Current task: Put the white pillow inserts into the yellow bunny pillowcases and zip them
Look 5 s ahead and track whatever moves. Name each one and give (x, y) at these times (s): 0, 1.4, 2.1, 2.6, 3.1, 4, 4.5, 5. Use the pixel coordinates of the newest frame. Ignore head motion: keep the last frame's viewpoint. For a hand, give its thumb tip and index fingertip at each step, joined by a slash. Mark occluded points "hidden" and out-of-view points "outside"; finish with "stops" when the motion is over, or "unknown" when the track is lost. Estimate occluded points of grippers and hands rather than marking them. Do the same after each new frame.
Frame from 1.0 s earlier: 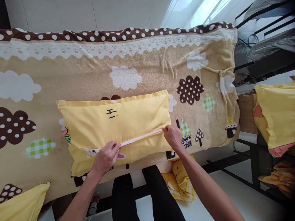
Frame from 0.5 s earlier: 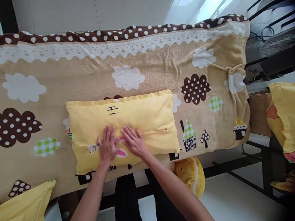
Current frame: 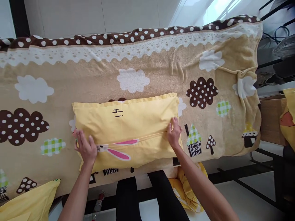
yellow bunny pillow: (128, 133) (129, 127) (128, 129) (128, 128) (130, 132) (129, 135) (132, 164) (131, 143)
left hand: (94, 135)/(86, 128) (93, 112)/(83, 108) (93, 110)/(84, 106) (116, 112)/(112, 103) (97, 131)/(90, 120) (88, 158)/(89, 159) (47, 182)/(48, 180) (0, 156)/(18, 139)
right hand: (166, 125)/(167, 119) (163, 111)/(167, 103) (163, 110)/(167, 102) (149, 109)/(147, 101) (160, 120)/(160, 111) (174, 146)/(173, 145) (212, 166)/(204, 163) unknown

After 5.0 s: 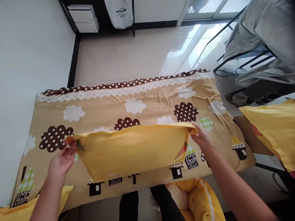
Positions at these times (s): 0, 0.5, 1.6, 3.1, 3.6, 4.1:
yellow bunny pillow: (134, 149) (136, 142) (137, 137) (134, 139) (132, 141) (135, 144)
left hand: (65, 144)/(69, 138) (107, 165)/(102, 160) (124, 132)/(124, 126) (129, 150)/(124, 142) (100, 163)/(94, 163) (91, 169)/(93, 174)

